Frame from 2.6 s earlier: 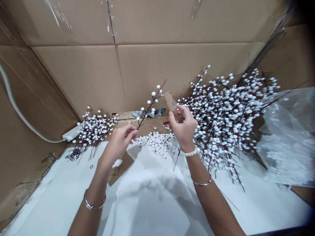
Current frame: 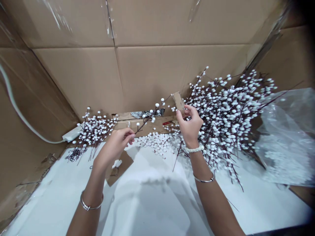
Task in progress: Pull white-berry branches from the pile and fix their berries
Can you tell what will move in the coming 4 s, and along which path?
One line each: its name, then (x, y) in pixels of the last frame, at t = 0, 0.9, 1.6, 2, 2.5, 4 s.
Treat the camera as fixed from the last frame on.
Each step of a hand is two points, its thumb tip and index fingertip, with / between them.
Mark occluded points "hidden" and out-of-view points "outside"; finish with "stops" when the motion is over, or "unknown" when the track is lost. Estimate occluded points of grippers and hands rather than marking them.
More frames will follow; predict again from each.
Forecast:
white-berry branch: (152, 115) (152, 116) (149, 115) (146, 114) (140, 108) (150, 102)
small cardboard strip: (179, 104) (178, 104) (177, 104) (177, 104) (138, 142) hidden
left hand: (135, 135)/(135, 140) (135, 135)/(135, 140) (134, 135)/(132, 141) (131, 134)/(131, 140) (124, 132)/(124, 137) (151, 133)/(152, 136)
right hand: (179, 112)/(182, 107) (178, 112)/(181, 107) (177, 112)/(181, 107) (177, 113)/(180, 107) (141, 145)/(142, 143) (152, 125)/(148, 127)

